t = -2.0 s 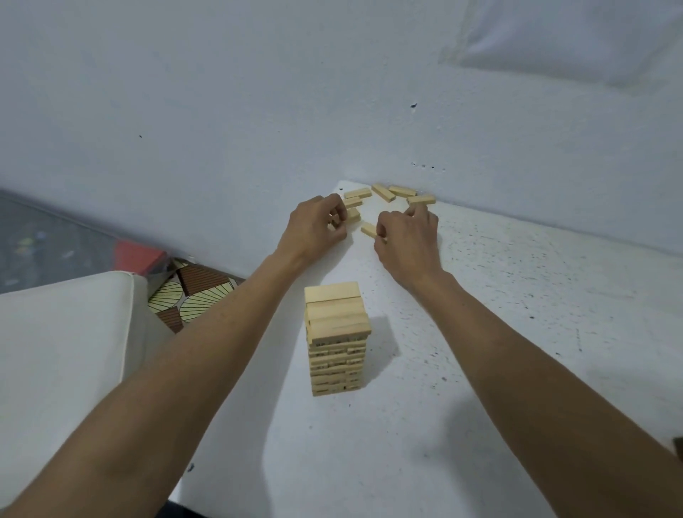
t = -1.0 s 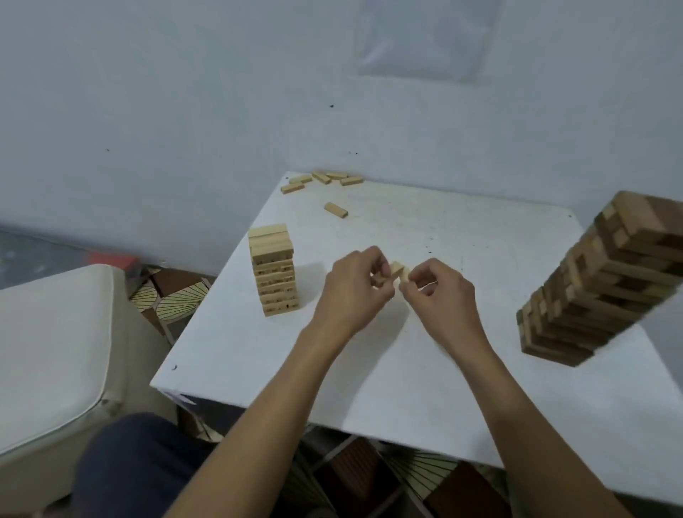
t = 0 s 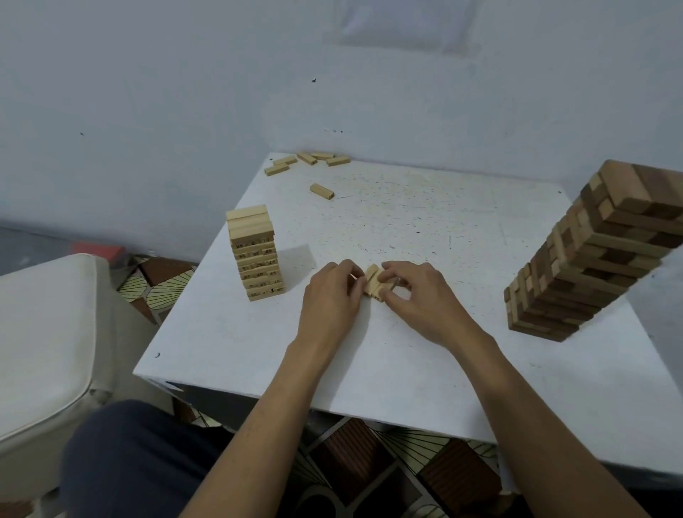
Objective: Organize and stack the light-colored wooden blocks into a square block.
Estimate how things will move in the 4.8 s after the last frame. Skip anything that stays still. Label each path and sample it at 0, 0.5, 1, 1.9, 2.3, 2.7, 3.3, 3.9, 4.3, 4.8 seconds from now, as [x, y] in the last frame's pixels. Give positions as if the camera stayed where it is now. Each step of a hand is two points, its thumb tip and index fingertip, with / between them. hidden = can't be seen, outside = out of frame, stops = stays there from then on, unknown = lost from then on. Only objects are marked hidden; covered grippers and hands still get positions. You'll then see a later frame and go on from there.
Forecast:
light wooden block: [369, 274] [371, 275] [371, 277] [371, 298] [313, 273] [227, 211] [230, 216] stops
light wooden block: [375, 283] [376, 286] [376, 286] [383, 298] [331, 270] [244, 208] [245, 213] stops
light wooden block: [384, 289] [384, 292] [384, 293] [395, 300] [347, 267] [261, 205] [261, 209] stops
left hand: [361, 275]/[359, 276] [361, 280]/[362, 283] [388, 306]/[367, 286] [381, 314]/[388, 274] [336, 295]/[332, 225] [246, 228]/[229, 173] [246, 227]/[232, 182] [245, 224]/[234, 180] [299, 192]/[297, 172] [334, 197]/[326, 179]
right hand: [384, 290]/[380, 278] [378, 297]/[381, 285] [394, 289]/[381, 275] [388, 317]/[383, 291] [341, 291]/[329, 251] [249, 228]/[240, 185] [250, 227]/[240, 189] [252, 218]/[244, 181] [321, 187]/[313, 170] [351, 173]/[336, 157]

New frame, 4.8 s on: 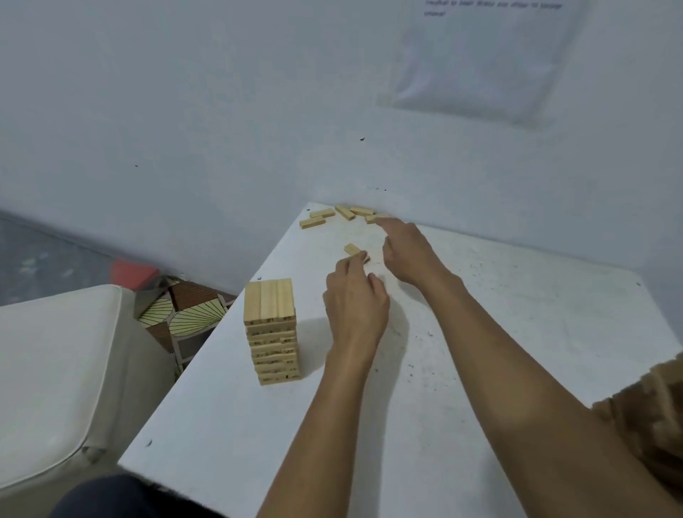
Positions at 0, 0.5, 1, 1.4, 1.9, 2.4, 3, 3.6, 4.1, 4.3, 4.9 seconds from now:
light wooden block: [356, 253] [356, 259] [355, 264] [377, 303] [413, 368] [413, 366] [416, 373] [409, 391] [419, 402] [418, 399] [419, 405]
light wooden block: [375, 219] [378, 232] [382, 245] [404, 322] [420, 369] [423, 365] [424, 369] [418, 382] [416, 385] stops
light wooden block: [363, 211] [358, 208] [378, 249] [398, 292] [434, 368] [439, 371] [437, 374] [429, 382] [419, 378] stops
left hand: [371, 272]/[364, 249] [359, 259]/[364, 252] [361, 280]/[368, 280] [380, 321]/[384, 339] [418, 386]/[418, 373] [429, 387]/[431, 349] [446, 397]/[433, 364] [404, 392]/[424, 353] [416, 411]/[420, 367] [416, 406]/[419, 368] [414, 412]/[418, 366]
right hand: [392, 242]/[377, 220] [382, 231]/[367, 213] [400, 258]/[389, 244] [429, 324]/[414, 323] [453, 376]/[426, 365] [461, 372]/[440, 354] [456, 383]/[436, 372] [414, 408]/[423, 389] [429, 411]/[428, 388] [427, 409]/[428, 388] [428, 416]/[430, 391]

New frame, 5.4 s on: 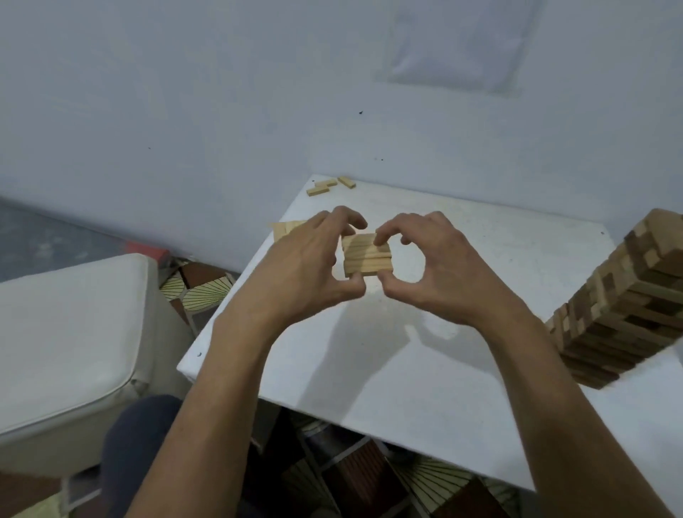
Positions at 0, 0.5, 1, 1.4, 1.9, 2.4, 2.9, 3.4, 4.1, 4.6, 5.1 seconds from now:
light wooden block: [368, 267] [290, 235] stops
light wooden block: [367, 254] [289, 225] stops
light wooden block: [363, 241] [287, 217] stops
light wooden block: [318, 190] [318, 190] [318, 190] [318, 190] [318, 190] [318, 190] [319, 190] [368, 229] [404, 301] [405, 309] [407, 310]
light wooden block: [326, 184] [326, 184] [326, 184] [326, 184] [326, 184] [326, 184] [327, 185] [369, 224] [405, 292] [406, 301] [409, 303]
light wooden block: [347, 182] [347, 182] [347, 182] [347, 182] [347, 182] [347, 182] [344, 181] [390, 222] [417, 282] [410, 293] [413, 294]
left hand: [363, 277]/[366, 224] [289, 245]/[279, 201] [289, 243]/[284, 206] [291, 240]/[286, 199] [383, 270]/[388, 259] [380, 274]/[381, 255] [377, 273]/[379, 259] [375, 275]/[378, 264] [393, 302]/[405, 287] [398, 307]/[408, 287] [400, 309]/[406, 290]
right hand: [379, 275]/[377, 245] [298, 242]/[293, 213] [301, 241]/[296, 215] [307, 234]/[305, 210] [374, 215]/[360, 198] [331, 191]/[328, 176] [323, 199]/[321, 182] [370, 239]/[372, 221] [425, 305]/[414, 280] [423, 299]/[417, 294] [421, 313]/[414, 289]

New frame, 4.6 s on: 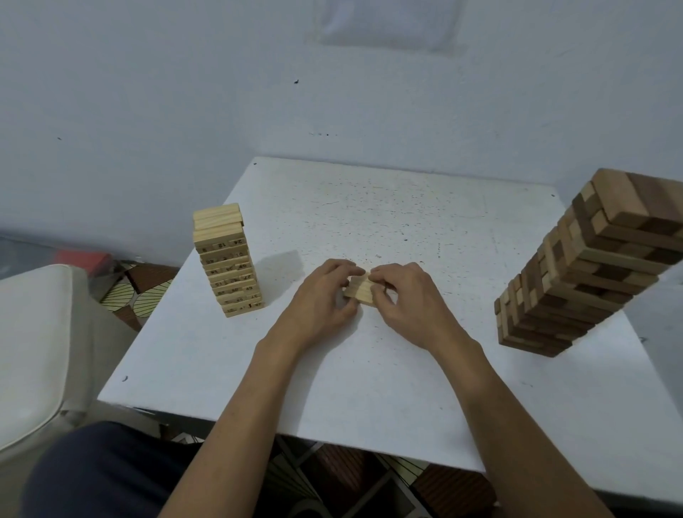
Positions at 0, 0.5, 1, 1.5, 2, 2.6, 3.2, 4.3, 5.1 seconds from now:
light wooden block: [362, 297] [364, 298] [358, 297] [358, 299] [358, 313] [251, 260] [201, 215] [206, 220] [206, 220]
light wooden block: [363, 288] [366, 290] [368, 292] [370, 303] [370, 314] [268, 257] [214, 212] [218, 216] [218, 216]
light wooden block: [367, 279] [369, 280] [376, 287] [382, 307] [382, 315] [286, 252] [230, 208] [234, 213] [234, 213]
left hand: [353, 297]/[362, 274] [355, 298]/[361, 277] [371, 308]/[357, 275] [362, 317]/[366, 271] [369, 331]/[372, 285] [266, 286]/[258, 202] [210, 229]/[193, 172] [166, 208]/[174, 190] [168, 216]/[175, 198]
right hand: [378, 286]/[372, 281] [377, 301]/[369, 276] [380, 301]/[370, 278] [377, 320]/[371, 286] [374, 331]/[365, 302] [276, 283]/[252, 238] [216, 227]/[203, 194] [226, 183]/[237, 181] [238, 194]/[240, 189]

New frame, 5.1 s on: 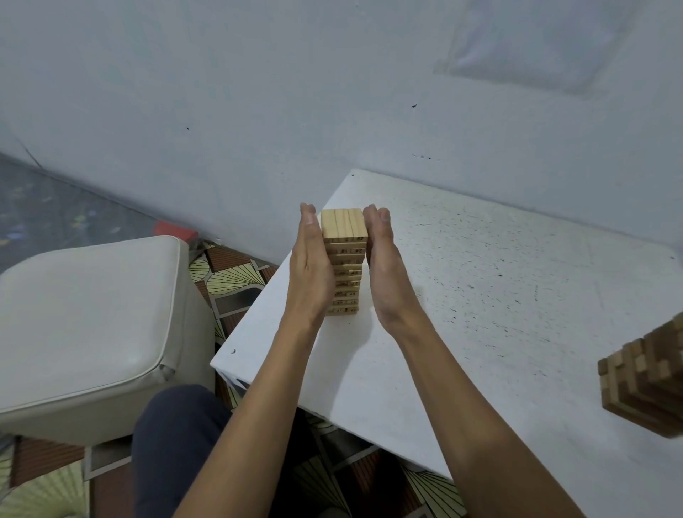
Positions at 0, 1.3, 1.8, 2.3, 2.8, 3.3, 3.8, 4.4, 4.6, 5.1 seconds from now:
light wooden block tower: [345, 263] [345, 263] [345, 263] [345, 263] [345, 263] [345, 263] [342, 262] [345, 260] [349, 259] [387, 253]
left hand: [311, 218]/[309, 201] [309, 251]/[340, 240] [310, 255]/[336, 245] [307, 253]/[344, 247] [309, 281]/[295, 258] [330, 311]/[317, 276] [329, 307]/[320, 279] [331, 307]/[322, 280] [335, 305]/[326, 278] [367, 298]/[358, 273]
right hand: [382, 210]/[366, 202] [372, 246]/[328, 244] [370, 250]/[331, 243] [370, 255]/[328, 252] [379, 291]/[385, 262] [346, 316]/[349, 271] [346, 314]/[345, 277] [347, 314]/[348, 274] [353, 312]/[353, 273] [384, 306]/[387, 272]

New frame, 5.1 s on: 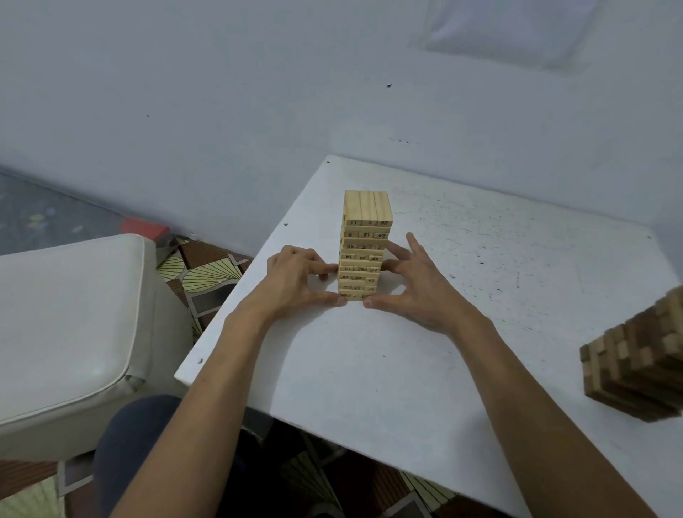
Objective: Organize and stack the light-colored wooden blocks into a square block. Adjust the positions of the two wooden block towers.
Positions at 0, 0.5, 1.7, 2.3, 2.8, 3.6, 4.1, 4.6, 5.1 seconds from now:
light wooden block tower: [364, 246] [409, 230] [433, 210] stops
left hand: [346, 293]/[337, 267] [385, 274]/[380, 249] [406, 253]/[402, 229] [391, 287]/[386, 257] [494, 372]/[493, 343] [638, 331]/[598, 312] [639, 334]/[681, 351] [646, 342]/[679, 349] [654, 314]/[619, 288]
right hand: [364, 301]/[366, 265] [400, 284]/[405, 251] [422, 263]/[433, 232] [439, 300]/[451, 271] [500, 422]/[502, 377] outside outside/[676, 334] outside/[680, 335] outside

